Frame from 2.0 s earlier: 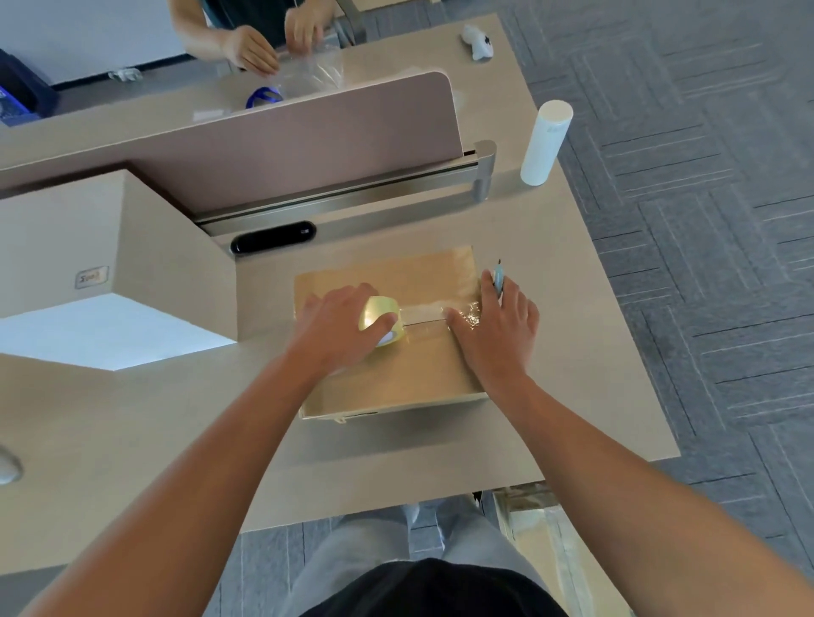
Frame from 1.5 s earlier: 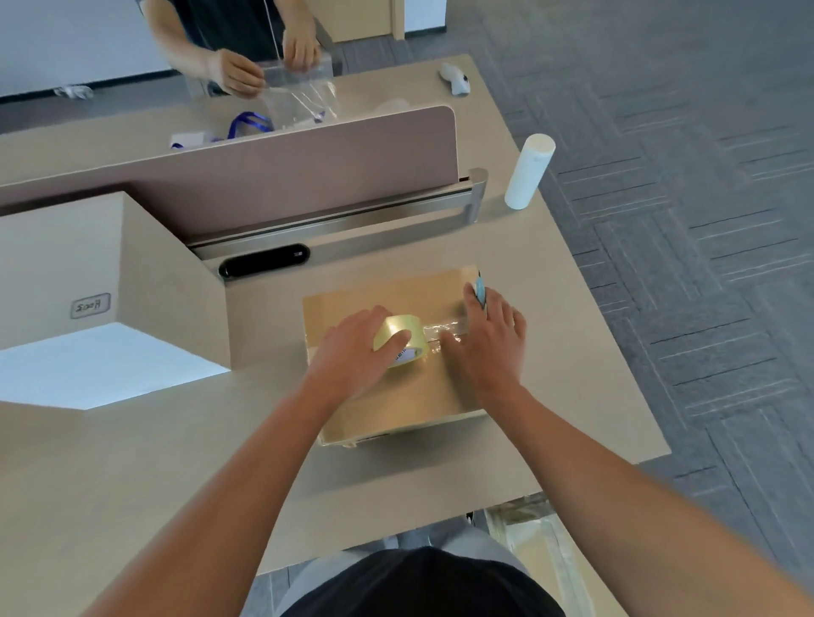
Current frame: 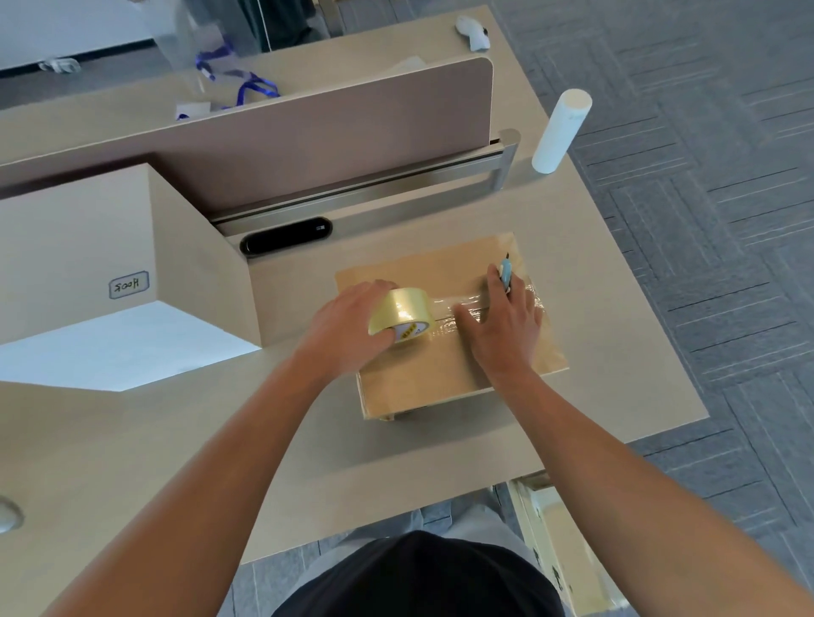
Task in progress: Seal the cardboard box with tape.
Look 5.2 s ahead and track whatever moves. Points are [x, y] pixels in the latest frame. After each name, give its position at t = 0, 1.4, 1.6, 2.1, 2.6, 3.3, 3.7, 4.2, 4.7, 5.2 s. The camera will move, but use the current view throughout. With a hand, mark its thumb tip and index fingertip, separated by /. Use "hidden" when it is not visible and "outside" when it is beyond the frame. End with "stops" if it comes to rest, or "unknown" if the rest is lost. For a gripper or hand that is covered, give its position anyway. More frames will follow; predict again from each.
flat brown cardboard box: [448, 327] [452, 324] [449, 324] [446, 326] [442, 326] [434, 329] [439, 324] [438, 325] [430, 330] [420, 332]
roll of clear yellowish tape: [402, 315] [363, 325] [362, 322] [352, 326] [298, 339] [295, 356] [283, 359] stops
small light blue box cutter: [506, 272] [471, 277] [468, 274] [444, 280] [434, 286] [411, 298] [412, 298] [384, 296] [464, 285] [377, 302]
left hand: [394, 328]/[393, 285] [367, 342]/[356, 304] [368, 338]/[354, 300] [348, 343]/[345, 310] [304, 349]/[294, 315] [300, 368]/[291, 336] [278, 369]/[286, 333] [289, 373]/[293, 338] [290, 374]/[294, 339] [293, 364]/[295, 330]
right hand: [461, 305]/[498, 268] [438, 313]/[465, 278] [431, 313]/[463, 273] [403, 316]/[438, 280] [401, 319]/[427, 285] [369, 334]/[404, 298] [368, 335]/[403, 298] [341, 335]/[376, 298] [418, 313]/[459, 282] [329, 336]/[373, 301]

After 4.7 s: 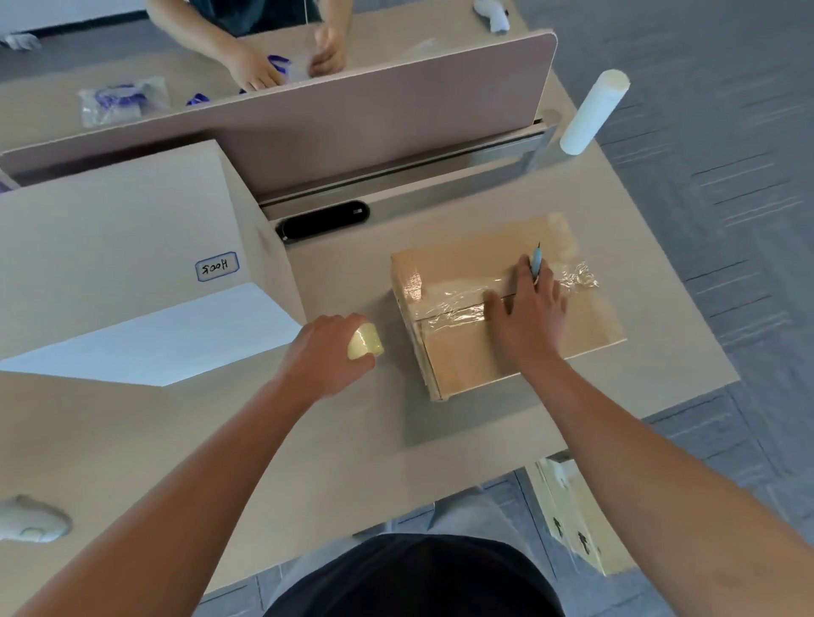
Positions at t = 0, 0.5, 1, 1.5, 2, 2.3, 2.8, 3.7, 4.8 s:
roll of clear yellowish tape: [364, 341] [364, 340] [363, 338] [364, 337] [365, 338] [368, 338] [364, 335] [352, 352] [330, 351]
small light blue box cutter: [537, 261] [452, 280] [462, 254] [458, 251] [447, 258] [432, 253] [447, 260] [451, 272] [389, 338]
left hand: [371, 355]/[368, 321] [374, 345]/[368, 312] [372, 345]/[369, 314] [374, 344]/[371, 311] [376, 345]/[372, 312] [380, 345]/[373, 312] [368, 336]/[377, 306] [373, 344]/[379, 332] [345, 342]/[365, 328]
right hand: [491, 290]/[528, 259] [406, 316]/[445, 280] [418, 298]/[452, 251] [412, 294]/[447, 249] [401, 309]/[436, 254] [404, 311]/[417, 255] [410, 306]/[432, 258] [405, 318]/[440, 268] [382, 371]/[389, 363]

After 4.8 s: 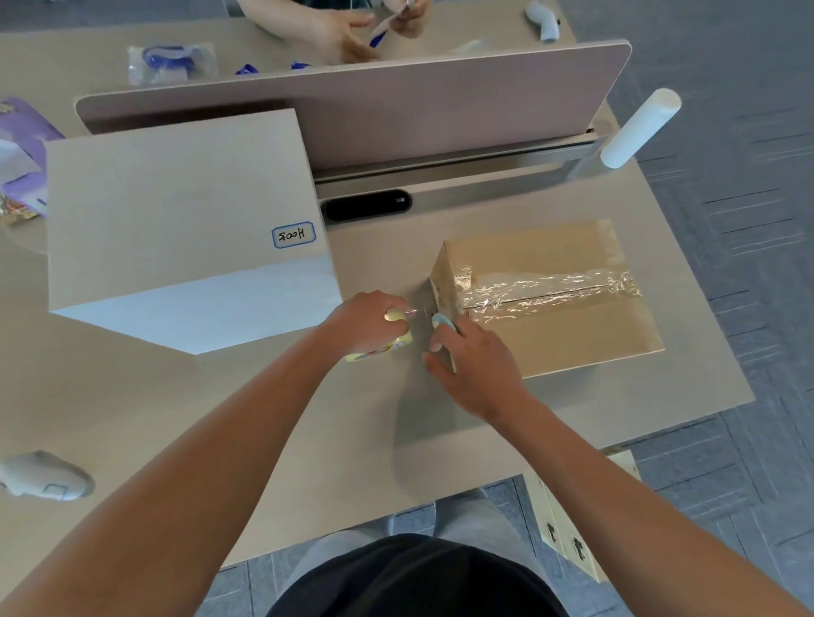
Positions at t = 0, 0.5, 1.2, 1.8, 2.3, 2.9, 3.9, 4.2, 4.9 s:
flat brown cardboard box: [547, 303] [547, 303] [546, 303] [545, 304] [543, 303] [545, 304] [515, 290] stops
roll of clear yellowish tape: [382, 333] [384, 332] [384, 336] [404, 343] [377, 361] [369, 372] [345, 551] outside outside
small light blue box cutter: [443, 326] [426, 324] [510, 277] [492, 268] [486, 267] [492, 275] [391, 397] stops
left hand: [398, 325]/[417, 314] [402, 323]/[415, 321] [398, 325]/[414, 316] [425, 325]/[432, 327] [390, 336]/[399, 336] [380, 347]/[392, 344] [339, 499]/[341, 476] [399, 554]/[399, 519] [383, 604]/[362, 591]
right hand: [433, 357]/[441, 350] [419, 342]/[427, 344] [458, 310]/[487, 297] [449, 313]/[473, 288] [465, 311]/[475, 282] [469, 324]/[479, 294] [398, 443]/[397, 415] [407, 485]/[415, 490] [398, 565]/[408, 563]

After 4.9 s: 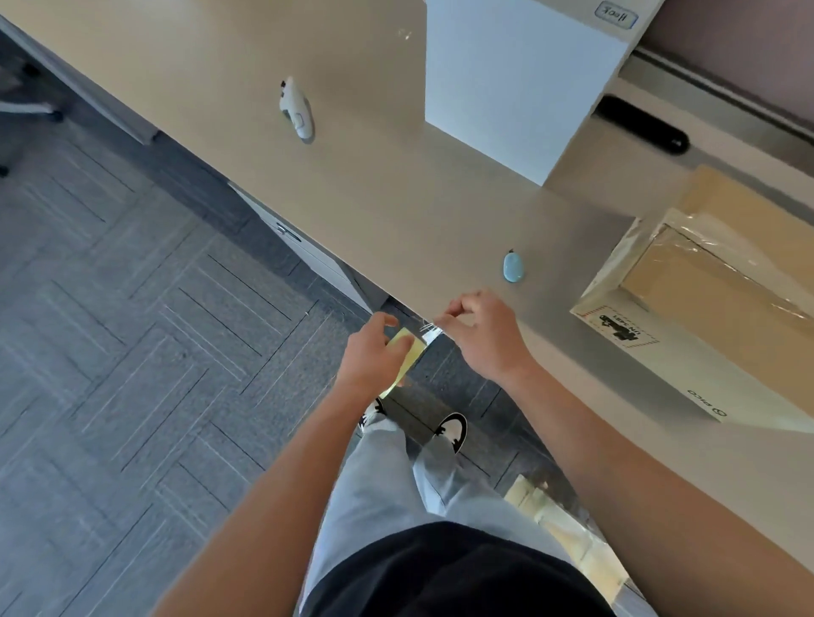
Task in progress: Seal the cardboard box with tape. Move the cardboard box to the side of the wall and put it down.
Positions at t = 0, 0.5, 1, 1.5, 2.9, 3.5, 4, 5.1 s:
flat brown cardboard box: [719, 299] [719, 299] [719, 299] [719, 299] [719, 299] [683, 296] [694, 297] outside
roll of clear yellowish tape: [402, 357] [394, 332] [406, 322] [410, 322] [517, 344] [517, 344] hidden hidden
left hand: [406, 333]/[397, 320] [407, 350]/[400, 299] [413, 347]/[415, 294] [415, 346]/[417, 293] [643, 343]/[612, 272] [635, 330]/[612, 280] [650, 312]/[638, 262] outside
right hand: [440, 319]/[447, 324] [425, 306]/[434, 311] [426, 303]/[448, 287] [439, 297]/[462, 287] [774, 419]/outside [736, 417]/[793, 419] [730, 399]/[775, 398] unknown

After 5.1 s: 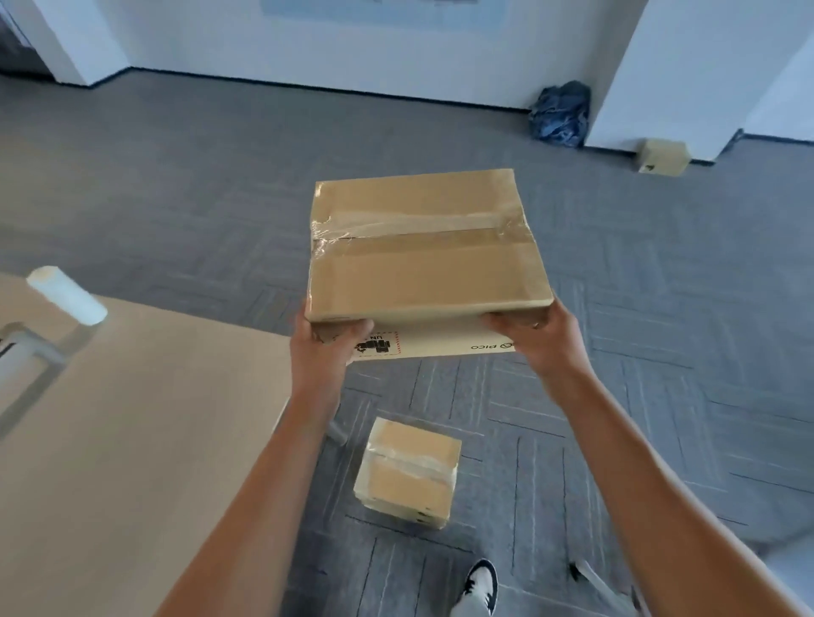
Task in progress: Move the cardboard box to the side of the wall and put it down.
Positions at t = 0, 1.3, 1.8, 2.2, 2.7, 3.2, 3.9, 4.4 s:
flat brown cardboard box: [424, 261] [549, 67] [526, 27] [516, 1] outside outside outside [489, 3]
left hand: [375, 327]/[337, 299] [529, 55]/[508, 50] [508, 16]/[492, 13] outside outside outside outside [476, 2]/[471, 2]
right hand: [485, 316]/[510, 286] [594, 57]/[608, 55] [559, 12]/[570, 13] outside outside outside outside [496, 4]/[503, 3]

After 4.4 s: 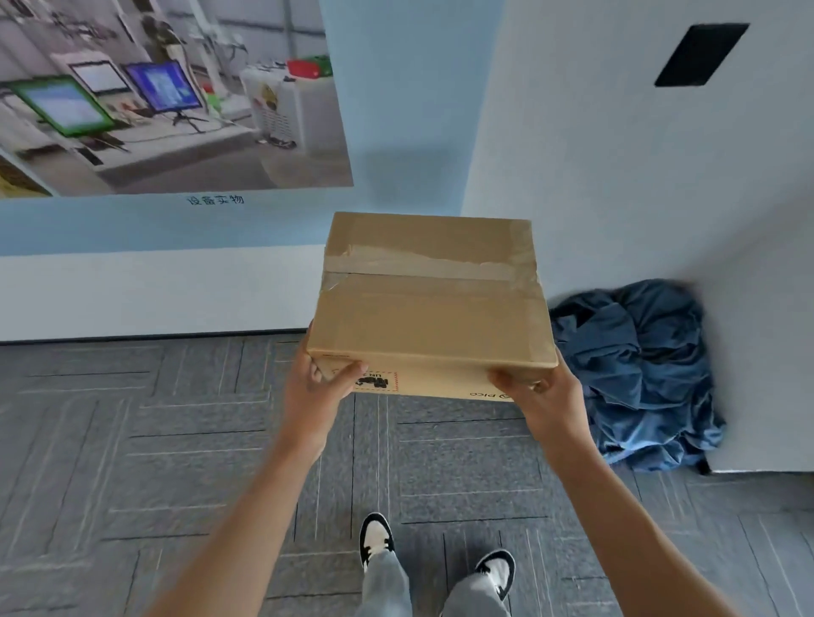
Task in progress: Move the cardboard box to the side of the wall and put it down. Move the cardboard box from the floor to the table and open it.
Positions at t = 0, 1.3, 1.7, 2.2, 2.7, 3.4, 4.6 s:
flat brown cardboard box: [432, 303] [415, 365] [415, 352] [417, 354] [451, 354] [451, 354] hidden
left hand: [368, 366]/[337, 331] [410, 395]/[403, 373] [411, 377]/[404, 357] [414, 384]/[408, 356] [500, 421]/[490, 389] outside unknown
right hand: [488, 375]/[517, 337] [432, 393]/[441, 374] [434, 375]/[437, 358] [438, 377]/[439, 356] [567, 444]/[578, 423] outside unknown

